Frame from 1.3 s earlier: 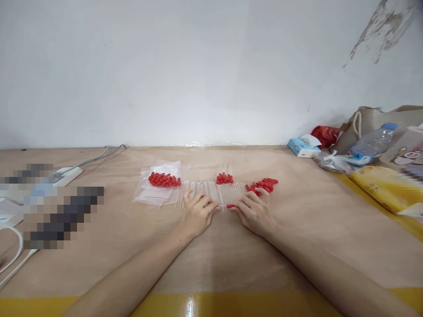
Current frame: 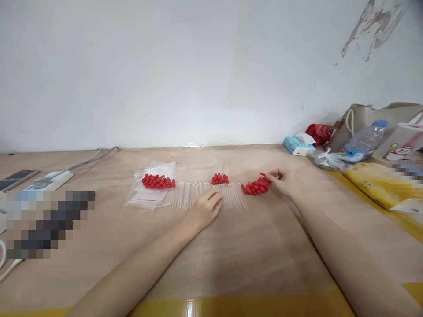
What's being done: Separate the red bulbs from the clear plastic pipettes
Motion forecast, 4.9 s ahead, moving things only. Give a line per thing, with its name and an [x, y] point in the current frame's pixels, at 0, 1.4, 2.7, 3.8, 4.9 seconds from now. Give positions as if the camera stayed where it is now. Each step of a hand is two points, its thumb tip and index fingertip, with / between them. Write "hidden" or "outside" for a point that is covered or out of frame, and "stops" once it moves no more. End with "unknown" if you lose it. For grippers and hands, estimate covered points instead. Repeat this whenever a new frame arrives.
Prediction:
red rubber bulb: [227, 179] hidden [230, 211] [268, 177] hidden
clear pipette tube: [225, 170] [225, 171] [216, 211] hidden hidden
red rubber bulb: hidden hidden [213, 181] [213, 181] [199, 180]
left hand: [220, 199]/[225, 198] [216, 202]/[215, 190] [210, 209]/[212, 209] [232, 199]/[226, 198] [198, 183]/[197, 183]
right hand: [266, 175]/[268, 176] [230, 174]/[233, 177] [234, 211]/[235, 213] [266, 177]/[267, 178] [268, 178]/[268, 174]

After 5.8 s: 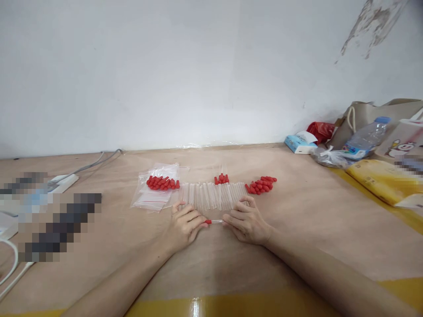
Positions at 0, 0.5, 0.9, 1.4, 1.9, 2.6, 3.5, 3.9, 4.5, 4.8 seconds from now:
red rubber bulb: [208, 222] [158, 180] [152, 177] hidden hidden hidden hidden hidden hidden hidden
clear pipette tube: [219, 222] [241, 186] [236, 196] hidden hidden hidden hidden hidden hidden hidden
red rubber bulb: [216, 180] [216, 180] [216, 180] [216, 180] [220, 177] [212, 210] [214, 222] [200, 214] [158, 175] hidden
clear pipette tube: hidden hidden hidden hidden hidden [224, 212] [224, 222] [236, 194] [236, 198] hidden
left hand: [201, 221]/[203, 221] [161, 188]/[161, 179] [155, 177]/[151, 175] [174, 174]/[174, 174] [226, 176]/[219, 179] [206, 212]/[205, 214] [210, 222]/[212, 224] [195, 217]/[202, 211] [161, 176]/[158, 175] [175, 174]/[172, 174]
right hand: [228, 219]/[229, 219] [247, 191]/[244, 190] [237, 198]/[236, 196] [233, 202]/[234, 196] [239, 198]/[239, 196] [229, 210]/[224, 203] [227, 222]/[228, 223] [244, 198]/[239, 196] [238, 198]/[237, 195] [232, 212]/[235, 194]

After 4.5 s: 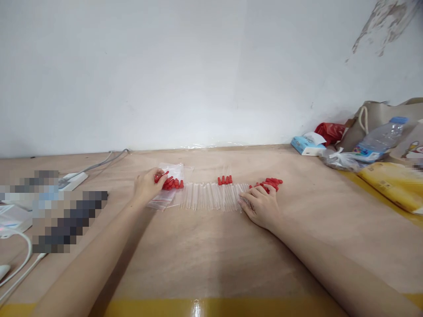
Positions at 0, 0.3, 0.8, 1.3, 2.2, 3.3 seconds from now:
red rubber bulb: [219, 181] [219, 181] [213, 185] [206, 189] [215, 221] [177, 182]
clear pipette tube: [219, 173] [219, 173] [220, 179] [220, 187] [226, 222] [226, 201]
left hand: [165, 176]/[163, 174] [179, 173]/[176, 173] [223, 177]/[216, 180] [208, 189]/[207, 187] [213, 222]/[213, 224] [180, 182]/[179, 183]
right hand: [242, 199]/[241, 196] [236, 213]/[239, 195] [238, 206]/[241, 194] [239, 206]/[243, 187] [229, 222]/[228, 223] [226, 200]/[228, 196]

